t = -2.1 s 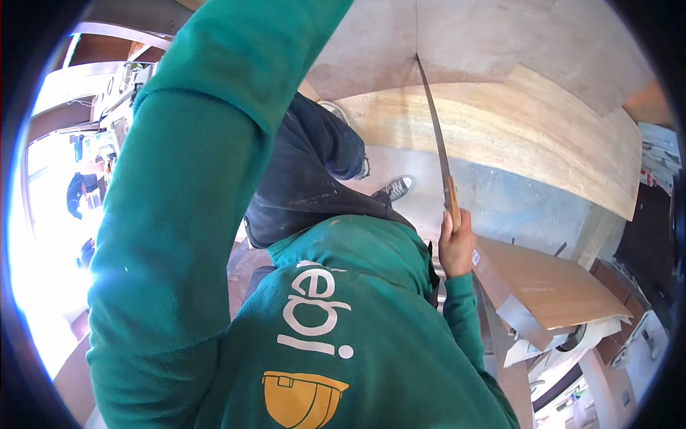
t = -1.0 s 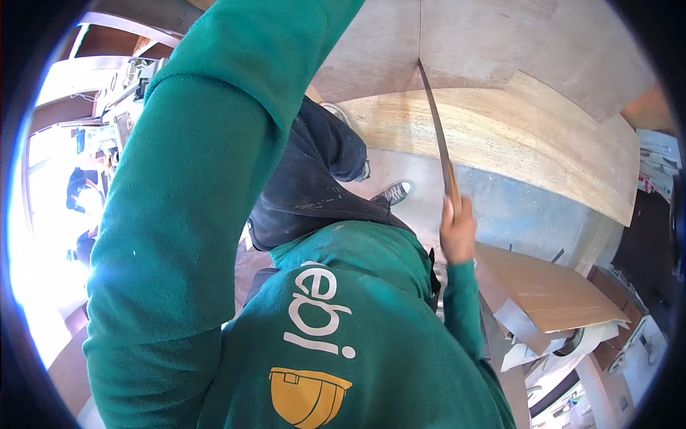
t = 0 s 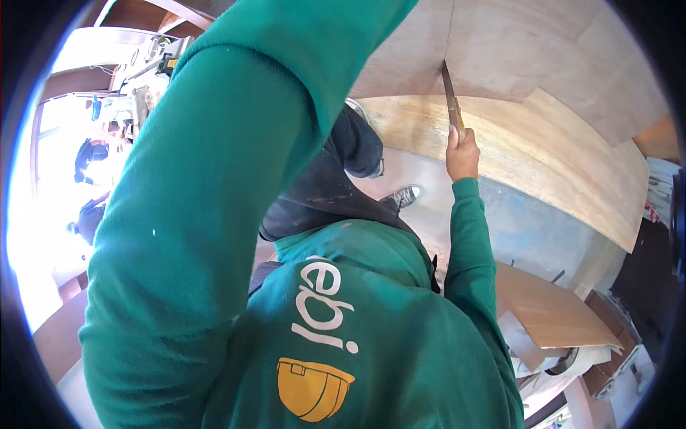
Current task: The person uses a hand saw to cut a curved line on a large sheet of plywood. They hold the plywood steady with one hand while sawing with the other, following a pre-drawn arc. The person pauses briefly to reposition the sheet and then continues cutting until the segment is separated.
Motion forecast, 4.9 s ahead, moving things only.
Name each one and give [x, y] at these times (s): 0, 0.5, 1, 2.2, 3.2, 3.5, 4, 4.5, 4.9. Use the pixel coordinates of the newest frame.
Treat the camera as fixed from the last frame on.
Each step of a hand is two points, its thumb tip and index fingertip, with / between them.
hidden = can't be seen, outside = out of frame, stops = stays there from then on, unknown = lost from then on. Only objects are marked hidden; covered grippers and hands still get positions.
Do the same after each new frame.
hand saw with wooden handle: [452, 103] [448, 103] [457, 143] [458, 144] [457, 137] [453, 119] [457, 148] [459, 157] [452, 110]
right hand: [452, 129]/[458, 137] [453, 137]/[459, 142] [459, 189]/[464, 192] [459, 194]/[464, 194] [459, 180]/[464, 183] [453, 150]/[460, 156] [461, 202]/[466, 204] [462, 221]/[467, 224] [452, 133]/[461, 142]

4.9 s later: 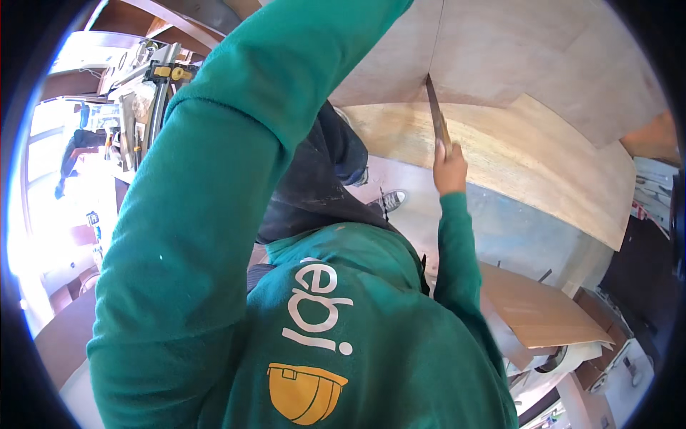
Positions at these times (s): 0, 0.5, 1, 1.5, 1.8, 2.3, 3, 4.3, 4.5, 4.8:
hand saw with wooden handle: [438, 119] [438, 107] [441, 129] [435, 111] [433, 113] [442, 130] [434, 137] stops
partly cut plywood panel: [435, 45] [439, 47] [447, 49] [435, 31] [419, 12] [433, 17] [458, 23] [445, 30] [456, 27] [447, 29]
right hand: [438, 142]/[447, 151] [436, 127]/[444, 135] [441, 158]/[447, 164] [432, 130]/[439, 133] [436, 134]/[443, 138] [438, 145]/[445, 150] unknown

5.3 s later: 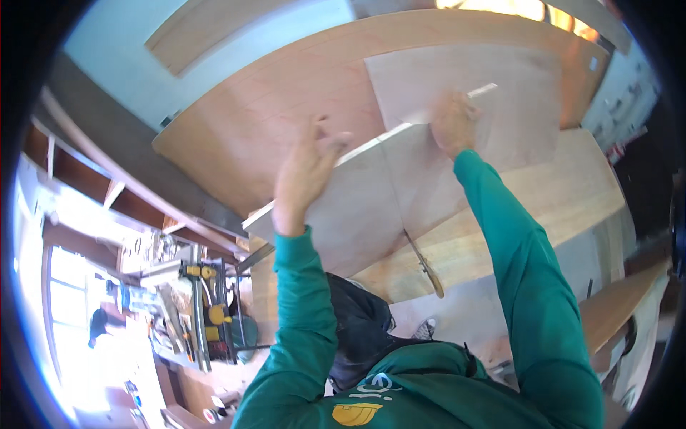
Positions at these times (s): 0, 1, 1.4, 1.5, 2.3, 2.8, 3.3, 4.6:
partly cut plywood panel: [391, 188] [410, 178] [412, 178] [412, 178] [406, 181] [412, 176] [413, 176] [405, 177]
left hand: [348, 136]/[342, 129] [407, 139]/[398, 136] [413, 146]/[398, 139] [413, 145]/[399, 139] [411, 146]/[397, 139] stops
right hand: [439, 105]/[440, 103] [471, 84]/[471, 84] [473, 87]/[473, 86] [474, 87]/[473, 86] [454, 91]/[457, 86] [469, 83]/[471, 80] [468, 84]/[472, 80] [452, 92]/[458, 86]

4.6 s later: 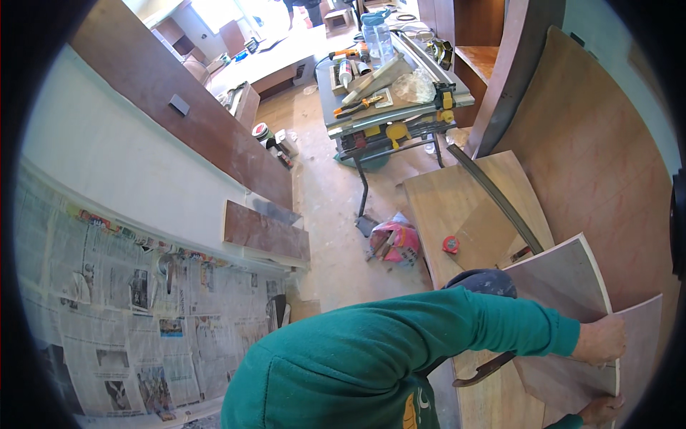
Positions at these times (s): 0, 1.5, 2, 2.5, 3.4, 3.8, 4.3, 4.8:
partly cut plywood panel: [568, 349] [562, 349] [557, 348] [543, 336] [541, 344] [541, 343] [535, 345] [532, 348]
left hand: [600, 365]/[606, 352] [596, 369]/[603, 357] [591, 375]/[596, 366] [581, 397]/[587, 387] [570, 403]/[576, 395] [568, 401]/[571, 393] [560, 411]/[569, 400] [555, 417]/[567, 407]

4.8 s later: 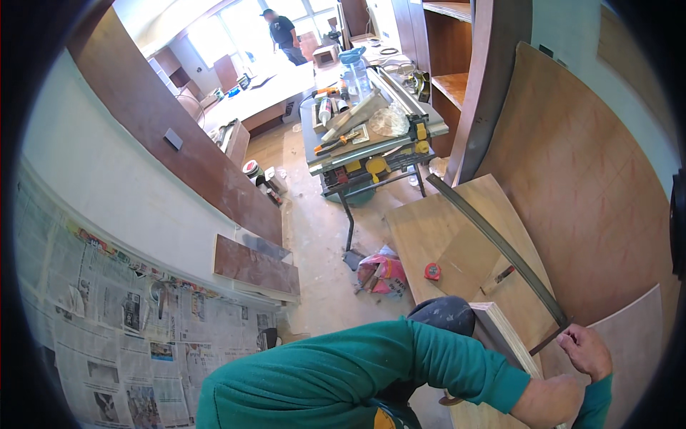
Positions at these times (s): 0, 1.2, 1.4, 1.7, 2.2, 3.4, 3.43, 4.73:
left hand: [550, 427]/[562, 416] [553, 425]/[561, 414] [552, 426]/[562, 415] [550, 427]/[561, 416] [544, 428]/[553, 417] outside/[561, 426] outside/[561, 427] outside

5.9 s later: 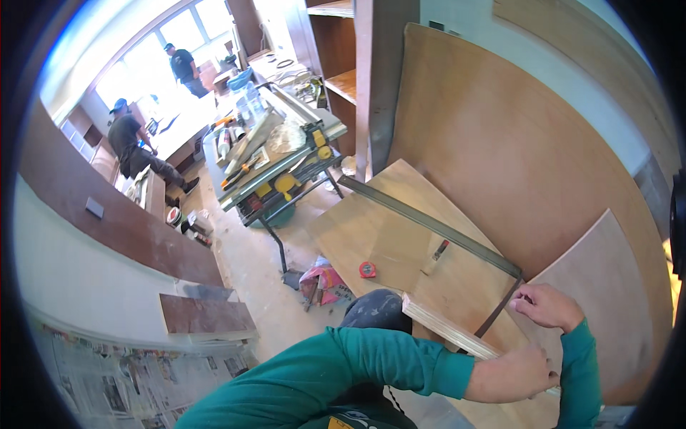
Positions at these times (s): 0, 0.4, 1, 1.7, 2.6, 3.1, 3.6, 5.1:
partly cut plywood panel: [480, 346] [483, 348] [485, 342] [470, 348] [469, 348] [470, 345] [484, 335] [488, 335]
left hand: [528, 391]/[543, 376] [533, 387]/[545, 375] [539, 382]/[545, 374] [523, 386]/[536, 375] [526, 388]/[538, 374] [527, 386]/[539, 373] [541, 381]/[553, 367] [551, 379]/[554, 375]

